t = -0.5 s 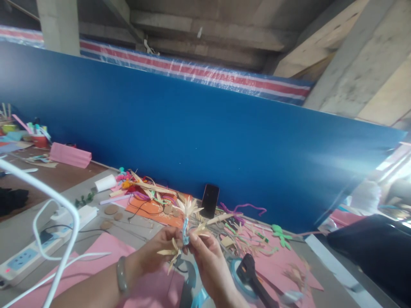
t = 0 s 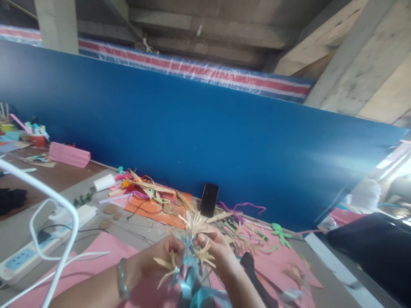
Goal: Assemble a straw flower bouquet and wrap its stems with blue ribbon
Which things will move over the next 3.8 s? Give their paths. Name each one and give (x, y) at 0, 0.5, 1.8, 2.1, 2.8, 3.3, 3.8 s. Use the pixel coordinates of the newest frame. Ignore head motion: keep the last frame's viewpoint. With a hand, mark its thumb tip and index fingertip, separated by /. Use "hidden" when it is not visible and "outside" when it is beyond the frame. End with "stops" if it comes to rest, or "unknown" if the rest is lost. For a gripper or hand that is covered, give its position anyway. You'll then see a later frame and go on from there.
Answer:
straw flower bouquet with blue ribbon: (189, 251) (193, 266) (191, 262) (187, 234) (190, 232) stops
left hand: (188, 268)/(182, 268) (189, 288)/(188, 286) (184, 278)/(184, 278) (184, 248)/(182, 247) (186, 240)/(183, 247) (186, 245)/(182, 252) (189, 244)/(185, 255)
right hand: (198, 236)/(196, 237) (198, 253)/(195, 267) (193, 253)/(193, 259) (200, 223)/(195, 226) (192, 239)/(192, 236) (193, 234)/(196, 234) (196, 239)/(193, 244)

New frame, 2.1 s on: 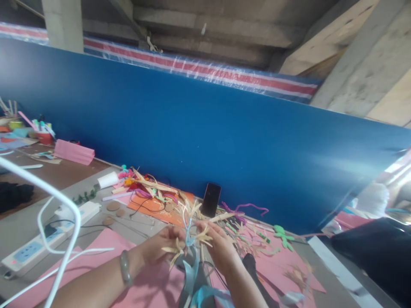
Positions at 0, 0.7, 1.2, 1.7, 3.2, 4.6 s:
left hand: (185, 246)/(183, 246) (188, 239)/(185, 246) (188, 243)/(184, 250) (191, 243)/(187, 253) (188, 237)/(182, 243) (189, 238)/(184, 245)
right hand: (202, 222)/(197, 225) (194, 238)/(194, 235) (195, 234)/(198, 234) (198, 238)/(194, 243) (190, 235)/(187, 238) (188, 239)/(190, 240)

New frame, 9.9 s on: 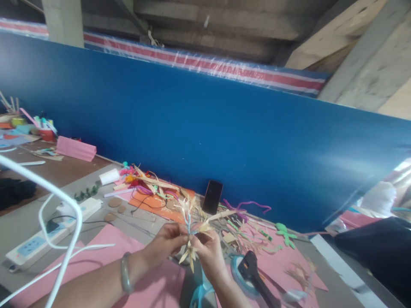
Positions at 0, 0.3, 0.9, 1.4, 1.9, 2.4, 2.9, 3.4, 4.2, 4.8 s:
straw flower bouquet with blue ribbon: (190, 230) (190, 230) (190, 231) (190, 230) (190, 228) (181, 213) (184, 217) (192, 211) (185, 217) (186, 216)
left hand: (190, 235)/(185, 241) (190, 236)/(185, 241) (190, 236)/(184, 242) (191, 235)/(184, 241) (191, 234)/(186, 240) (185, 220)/(181, 222) (184, 221)/(182, 226) (186, 224)/(188, 225) (188, 231)/(183, 232) (187, 224)/(182, 236)
right hand: (190, 235)/(192, 237) (189, 235)/(190, 236) (189, 235)/(191, 236) (189, 235)/(190, 236) (189, 232)/(191, 233) (191, 225)/(189, 227) (178, 234)/(178, 240) (184, 229)/(184, 234) (185, 231)/(183, 239) (183, 232)/(181, 238)

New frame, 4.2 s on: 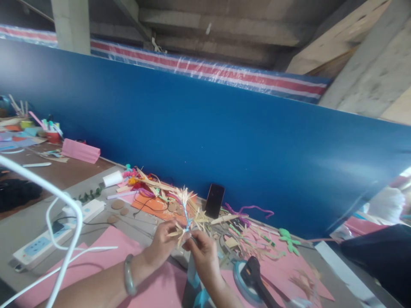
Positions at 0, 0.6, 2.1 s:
straw flower bouquet with blue ribbon: (187, 220) (188, 219) (198, 214)
right hand: (187, 234)/(185, 243) (185, 235)/(183, 241) (190, 229)/(191, 235)

